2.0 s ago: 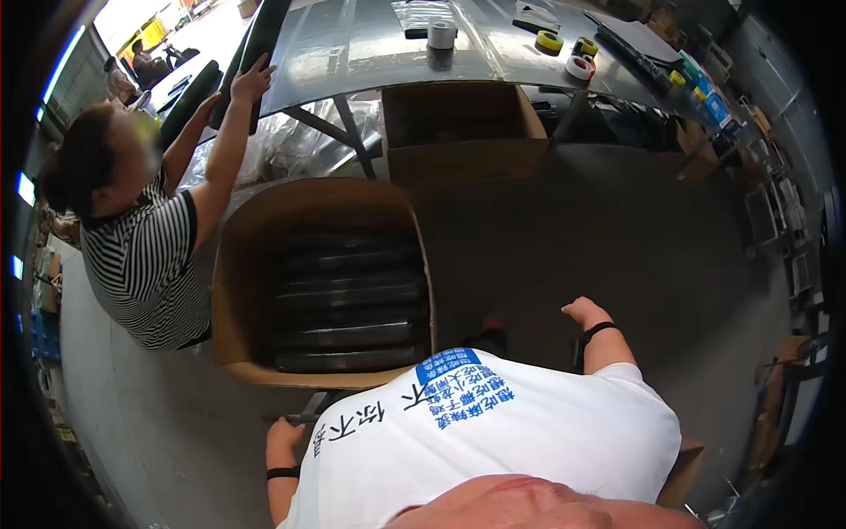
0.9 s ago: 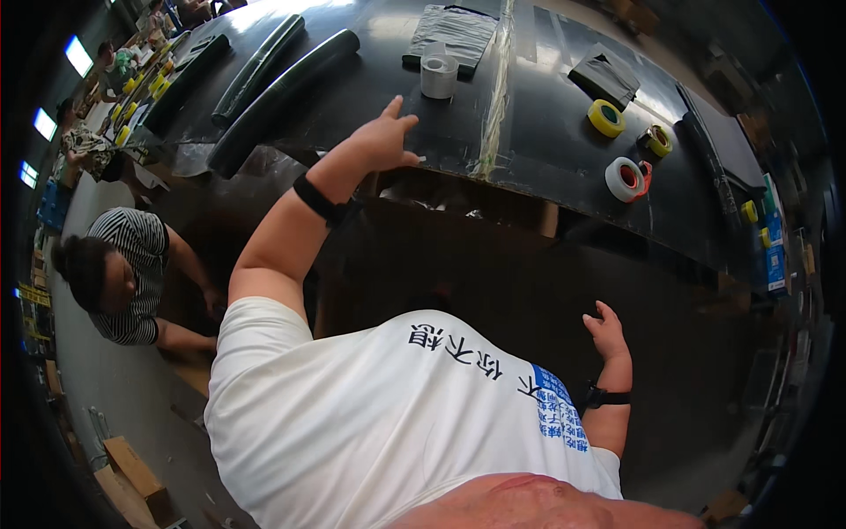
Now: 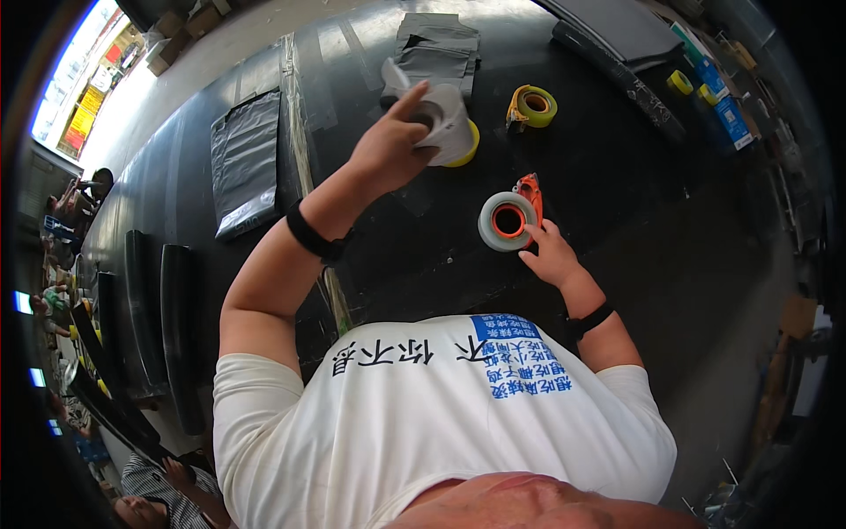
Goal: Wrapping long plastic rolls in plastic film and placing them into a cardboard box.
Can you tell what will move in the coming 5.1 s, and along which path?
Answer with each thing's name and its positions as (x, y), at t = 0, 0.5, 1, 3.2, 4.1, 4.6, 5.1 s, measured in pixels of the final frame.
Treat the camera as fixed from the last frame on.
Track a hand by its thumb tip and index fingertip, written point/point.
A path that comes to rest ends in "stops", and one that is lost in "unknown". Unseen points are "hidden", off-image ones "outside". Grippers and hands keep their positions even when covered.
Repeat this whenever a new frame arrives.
white label roll: (438, 119) (589, 163) (578, 135) stops
orange tape dispenser with clear tape: (509, 220) (511, 229) (549, 189) (554, 172) stops
yellow tape roll: (465, 145) (465, 145) (444, 142) (477, 116) stops
left hand: (429, 152)/(417, 152) (576, 190)/(583, 179) (434, 178)/(435, 149) (259, 256)/(252, 256) (281, 323)/(257, 332) unknown
right hand: (524, 256)/(528, 227) (523, 256)/(519, 228) (566, 219)/(560, 192) (532, 237)/(536, 211) (511, 218)/(510, 188) (471, 176)/(459, 159) (428, 221)/(420, 199)

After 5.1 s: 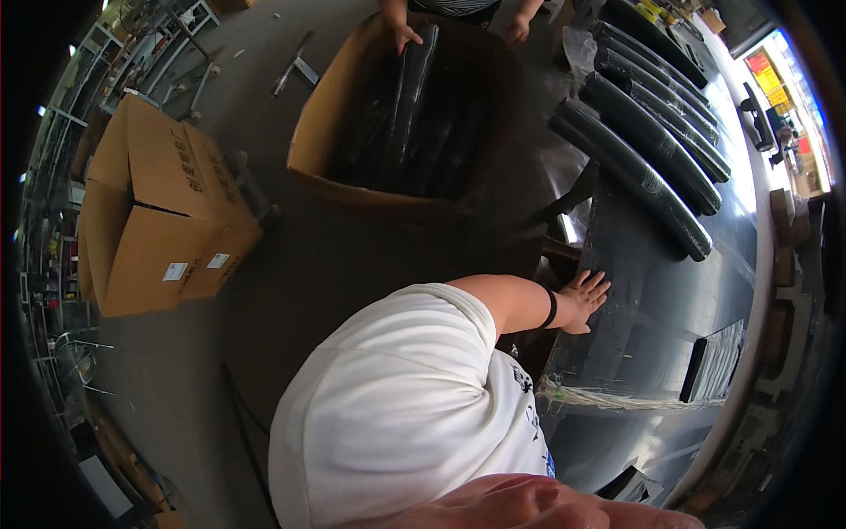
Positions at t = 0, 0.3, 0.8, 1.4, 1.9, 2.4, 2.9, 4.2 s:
long black film-wrapped roll: (638, 175) (638, 175) (638, 175) (638, 175) (638, 175) (629, 218) (628, 213) (642, 217)
right hand: (546, 446)/(563, 451) (549, 444)/(566, 451) (550, 440)/(564, 450) (557, 379)/(574, 395) (553, 370)/(569, 392) (539, 370)/(566, 384) (550, 381)/(571, 398) (548, 387)/(567, 400)

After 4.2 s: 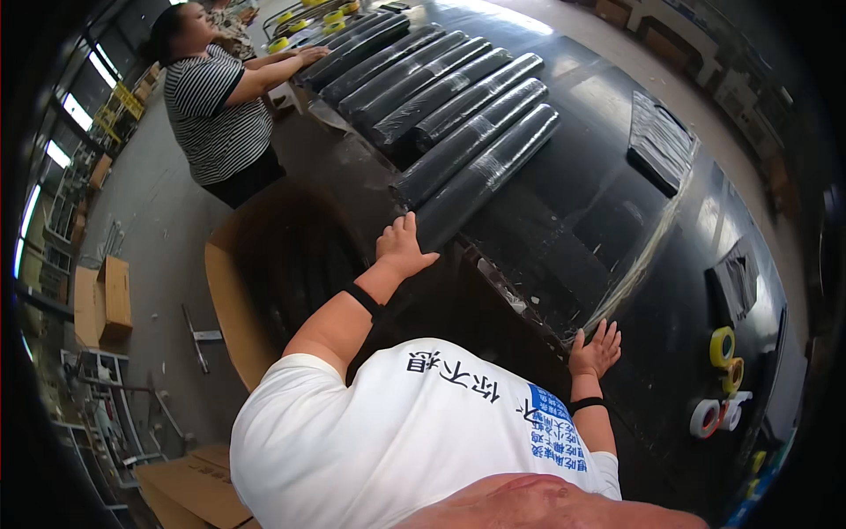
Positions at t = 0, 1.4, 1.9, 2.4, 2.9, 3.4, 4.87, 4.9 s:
left hand: (433, 256)/(408, 212) (351, 327)/(347, 332) (394, 205)/(361, 171) (433, 151)/(422, 140) (390, 131)/(375, 110) (387, 133)/(374, 114) (711, 277)/(715, 261) (715, 281)/(720, 264)
right hand: (581, 334)/(605, 321) (625, 333)/(642, 327) (617, 343)/(634, 335) (605, 345)/(624, 338) (601, 346)/(619, 338) (604, 349)/(620, 340) (703, 389)/(704, 385) (711, 384)/(711, 379)

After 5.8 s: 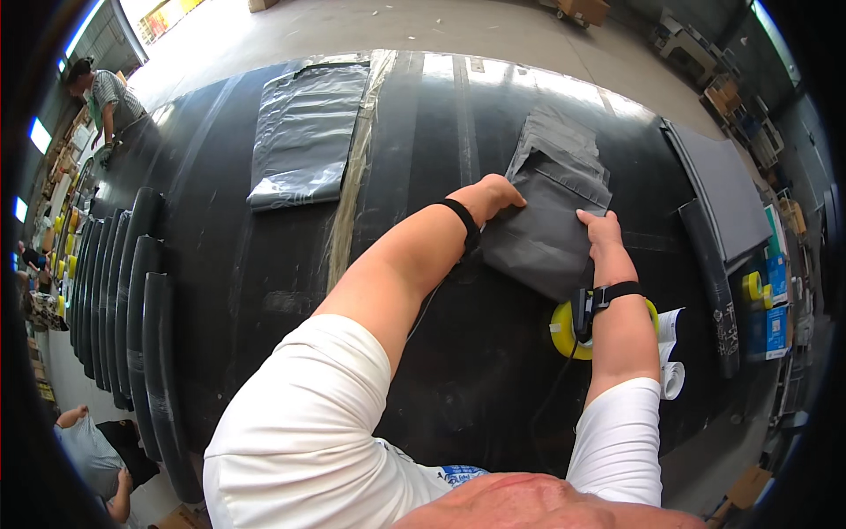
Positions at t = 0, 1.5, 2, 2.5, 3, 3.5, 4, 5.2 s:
stack of gray plastic bags: (549, 212) (447, 333) stops
left hand: (523, 200)/(508, 186) (206, 462)/(163, 436) (203, 469)/(162, 444) (205, 467)/(167, 439) unknown
right hand: (578, 209)/(595, 213) (452, 381)/(479, 350) (460, 368)/(484, 339) (472, 340)/(483, 321) (477, 352)/(494, 329) (467, 360)/(489, 333) (459, 371)/(483, 342) unknown

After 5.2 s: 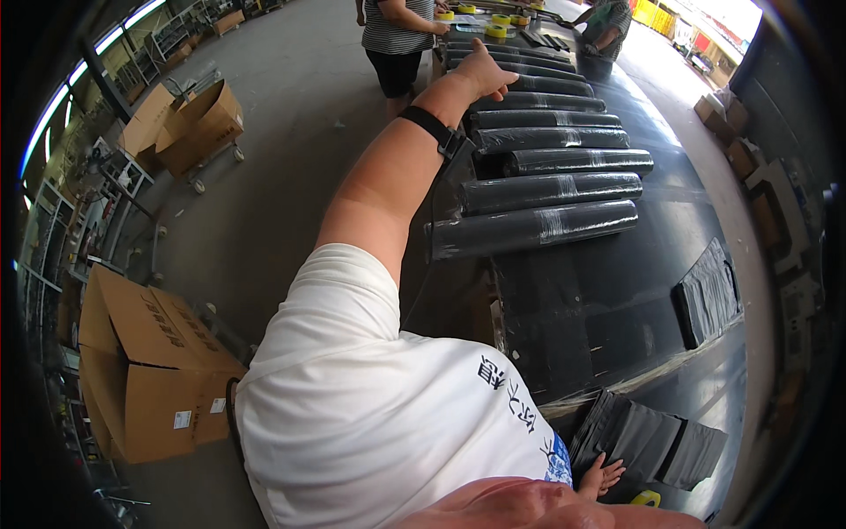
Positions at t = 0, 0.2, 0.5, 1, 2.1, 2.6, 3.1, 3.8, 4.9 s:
stack of gray plastic bags: (648, 443) (648, 443) (648, 443) (648, 443) (648, 443) (648, 443) (653, 438) (694, 432) (711, 434)
left hand: (516, 79)/(469, 44) (501, 80)/(460, 47) (537, 200)/(543, 147) (518, 311)/(533, 268) (598, 190)/(574, 164) (576, 343)/(591, 320) (578, 353)/(596, 329) (646, 392)/(670, 367) (666, 374)/(685, 343)

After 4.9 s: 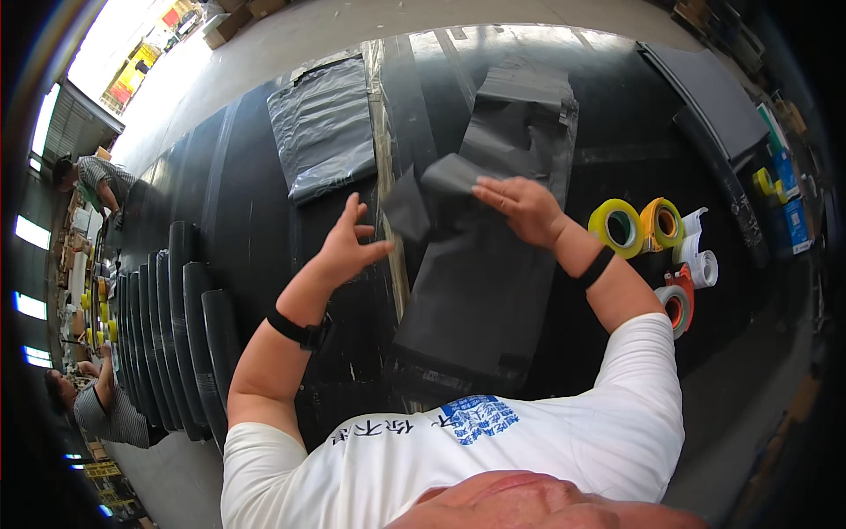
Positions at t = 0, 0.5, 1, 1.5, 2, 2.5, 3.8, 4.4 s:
stack of gray plastic bags: (486, 245) (461, 266) (400, 326) (426, 462) (426, 462) (426, 462) (434, 380) (451, 415)
single long gray plastic bag: hidden hidden hidden (498, 230) (436, 282) (382, 310) (310, 324) (319, 347)
left hand: (392, 253)/(357, 201) (430, 347)/(459, 302) (415, 311)/(401, 248) (394, 374)/(443, 340) (410, 439)/(426, 407) (371, 432)/(353, 405) (336, 435)/(314, 407) (353, 440)/(329, 420)
right hand: (503, 213)/(479, 190) (541, 145)/(566, 134) (517, 201)/(503, 190) (523, 271)/(532, 235) (446, 239)/(465, 198) (404, 318)/(406, 270) (479, 378)/(462, 345) (506, 426)/(495, 416)

